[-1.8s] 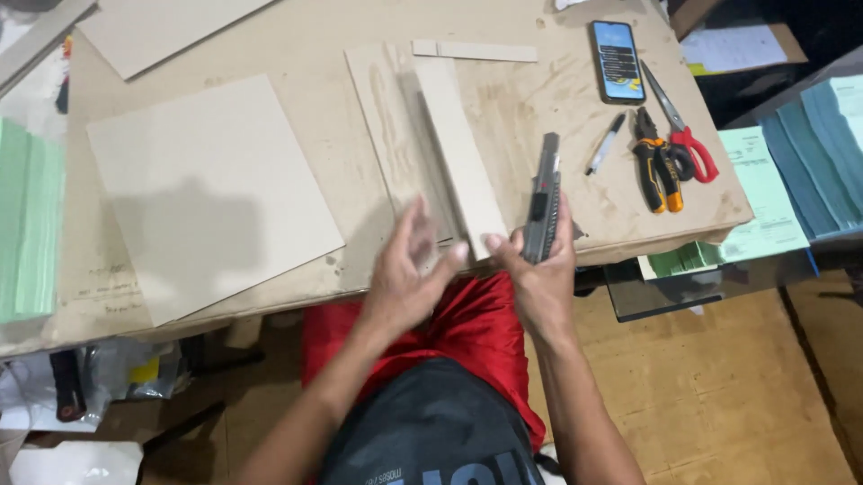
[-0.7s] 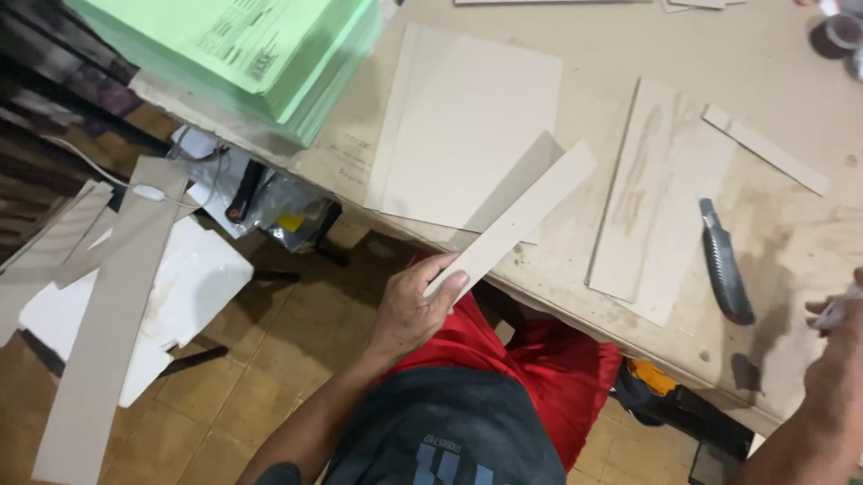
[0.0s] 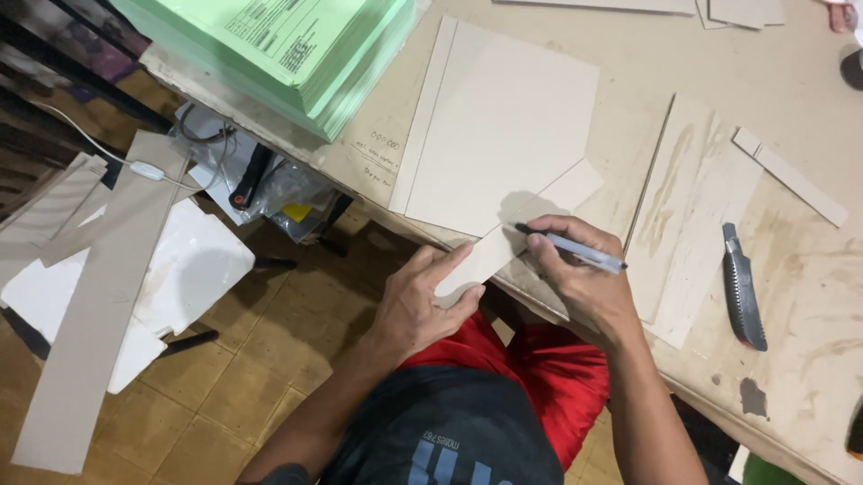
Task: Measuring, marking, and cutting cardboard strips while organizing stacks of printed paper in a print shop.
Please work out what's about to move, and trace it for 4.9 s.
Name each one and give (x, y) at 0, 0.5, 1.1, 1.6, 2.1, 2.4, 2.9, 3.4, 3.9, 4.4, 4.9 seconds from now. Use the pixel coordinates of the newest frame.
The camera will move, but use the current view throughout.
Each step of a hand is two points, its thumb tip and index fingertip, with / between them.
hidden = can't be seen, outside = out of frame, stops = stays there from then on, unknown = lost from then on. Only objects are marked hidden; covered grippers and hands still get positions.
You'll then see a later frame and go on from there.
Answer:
long narrow cardboard strip: (518, 234) (519, 230) (521, 233) (531, 213) hidden hidden hidden hidden hidden hidden hidden
black and white pen: (573, 248) (568, 243) (608, 256) (769, 374) (746, 364) (746, 363) (809, 345) (824, 357) stops
wide stained cardboard strip: (667, 202) (667, 202) (667, 202) (667, 202) (667, 202) (667, 202) (667, 202) (667, 202) (685, 207) (679, 207) (690, 225)
left hand: (477, 290)/(471, 245) (478, 291)/(472, 245) (481, 295)/(471, 246) (471, 266)/(474, 209) unknown
right hand: (529, 238)/(525, 223) (527, 240)/(522, 232) (553, 248)/(548, 245) (747, 320)/(740, 319) (735, 325)/(731, 317) (739, 329)/(738, 318) (811, 359)/(833, 324) (680, 328)/(694, 301) (714, 334)/(711, 304) (690, 330)/(693, 303) (684, 344)/(690, 326)

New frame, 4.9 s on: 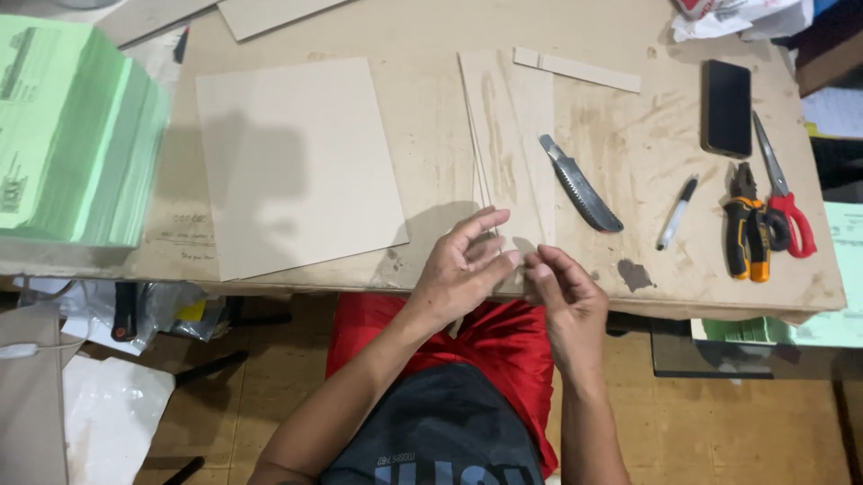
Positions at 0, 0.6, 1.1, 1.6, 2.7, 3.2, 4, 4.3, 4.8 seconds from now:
gray utility knife: (580, 186) (606, 157) (619, 165) stops
wide stained cardboard strip: (502, 159) (505, 155) (501, 158) (473, 164) (443, 89) stops
thin stack of pale green invoices: (845, 290) (845, 290) (845, 290) (845, 290) (828, 304) (854, 302) outside (825, 344) (721, 342)
left hand: (518, 260)/(506, 213) (503, 270)/(503, 236) (495, 266)/(493, 251) (481, 267)/(489, 250) (475, 237)/(477, 233) (462, 233)/(461, 230) (467, 233)/(472, 228) (457, 250)/(467, 231) (427, 244)/(436, 230)
right hand: (541, 266)/(543, 247) (604, 194)/(619, 174) (522, 259)/(540, 227) (508, 271)/(554, 223) outside (858, 351)/(854, 352) (771, 396)/(773, 381) (797, 366)/(808, 346) unknown

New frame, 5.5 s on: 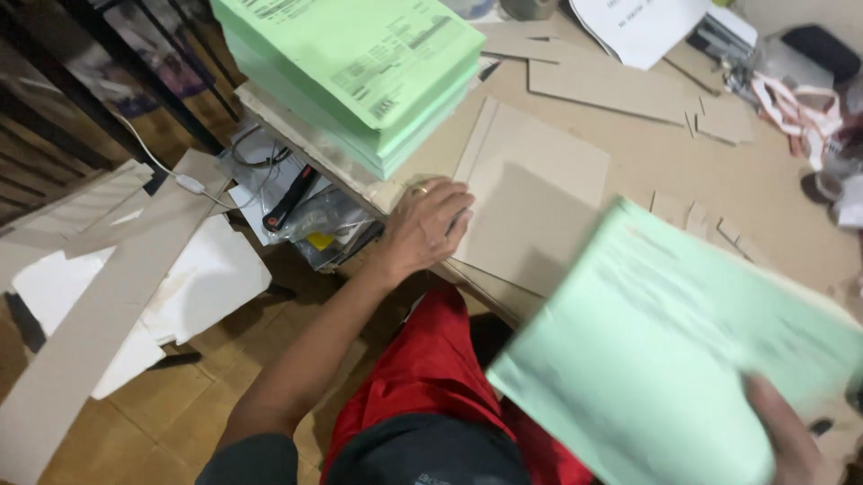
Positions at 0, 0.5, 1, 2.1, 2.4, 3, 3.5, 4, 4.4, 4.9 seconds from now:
thin stack of pale green invoices: (674, 350) (548, 195) (539, 191) (533, 196) (530, 196) (533, 197) stops
left hand: (468, 216)/(473, 204) (459, 218)/(471, 202) (467, 213)/(468, 196) (457, 194)/(469, 185) (462, 196)/(468, 180) (463, 240)/(476, 180) (465, 236)/(478, 180) (462, 233)/(473, 180) (520, 166)/(513, 150) (546, 130)/(538, 96)
right hand: (726, 337)/(703, 307) (612, 205)/(617, 208) (591, 214)/(599, 209) (593, 226)/(591, 230) (596, 226)/(594, 234) (595, 225)/(604, 223) (602, 225)/(612, 225) (599, 218)/(604, 221) (596, 226)/(625, 220) (440, 249)/(445, 209)

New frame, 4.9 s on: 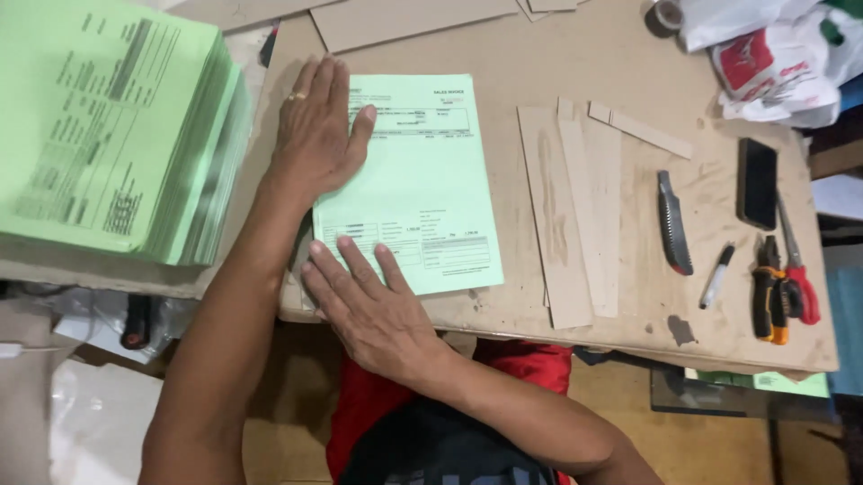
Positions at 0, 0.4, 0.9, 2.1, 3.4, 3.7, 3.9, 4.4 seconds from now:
short marked cardboard strip: (641, 131) (641, 131) (631, 118) (229, 133) (261, 149) (321, 132) (325, 112) (319, 103)
left hand: (369, 108)/(341, 62) (374, 108)/(336, 57) (358, 101)/(331, 41) (265, 155)/(247, 132) (310, 204)/(314, 151) (308, 202)/(310, 144) (318, 180)/(324, 147) (316, 175)/(322, 154)
right hand: (327, 305)/(303, 266) (567, 161)/(569, 125) (652, 145)/(650, 110) (663, 302)/(667, 287) (690, 321)/(708, 328) (623, 252)/(623, 237) (497, 240)/(503, 206) (474, 223)/(479, 190)

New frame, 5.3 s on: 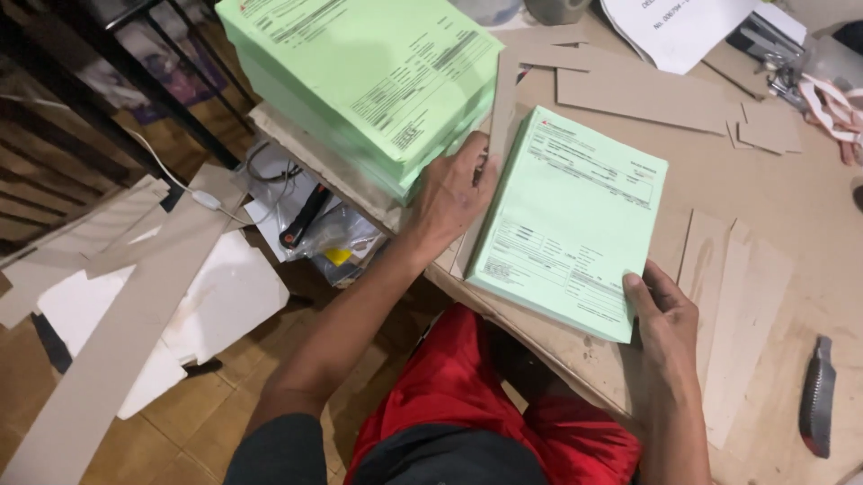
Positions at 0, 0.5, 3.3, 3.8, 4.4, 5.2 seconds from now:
black and white pen: hidden hidden hidden (544, 202) (531, 182) (529, 187)
short marked cardboard strip: (502, 115) (511, 135) (516, 140) (513, 142) stops
left hand: (495, 165)/(485, 165) (502, 179)/(498, 170) (505, 181)/(507, 154) (514, 186)/(507, 160) (511, 180)/(511, 160) (505, 182)/(505, 164)
right hand: (629, 274)/(636, 259) (627, 277)/(632, 263) (766, 358)/(777, 337) (561, 219)/(545, 203) (555, 202)/(535, 184) (554, 206)/(533, 187)

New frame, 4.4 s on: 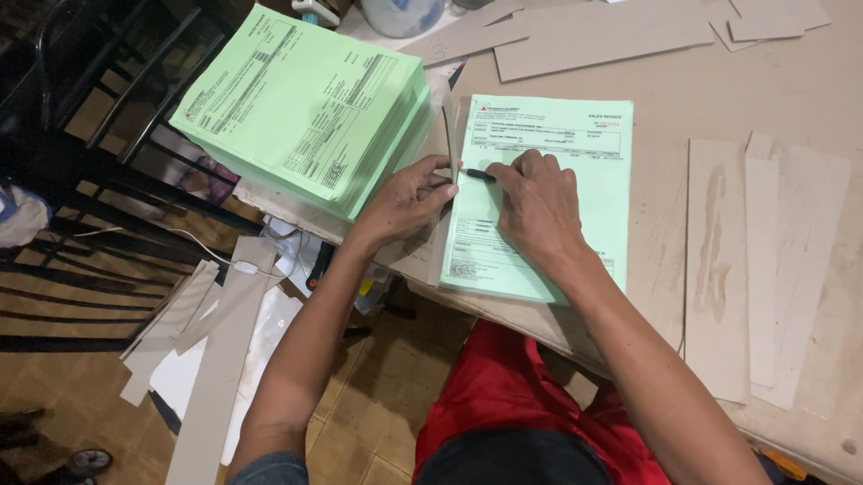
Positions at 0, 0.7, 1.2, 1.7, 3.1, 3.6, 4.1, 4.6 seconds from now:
black and white pen: (485, 176) (485, 182) (514, 188) hidden hidden hidden hidden hidden
short marked cardboard strip: (452, 145) (449, 142) (434, 136) (479, 190) (600, 263) (618, 264) (677, 273) (672, 277)
thin stack of pale green invoices: (538, 197) (538, 197) (538, 197) (538, 197) (533, 200) (559, 189) (546, 177) (381, 83)
left hand: (458, 183)/(461, 162) (457, 185)/(459, 166) (447, 189)/(455, 163) (479, 278)/(522, 257) (498, 190)/(464, 184) (521, 172)/(510, 162) (496, 200)/(474, 148) (274, 127)/(246, 106)
right hand: (515, 188)/(491, 177) (517, 193)/(491, 181) (547, 210)/(523, 187) outside (579, 278)/(598, 259) (595, 283)/(607, 279) (649, 280)/(657, 245) (649, 279)/(650, 257)

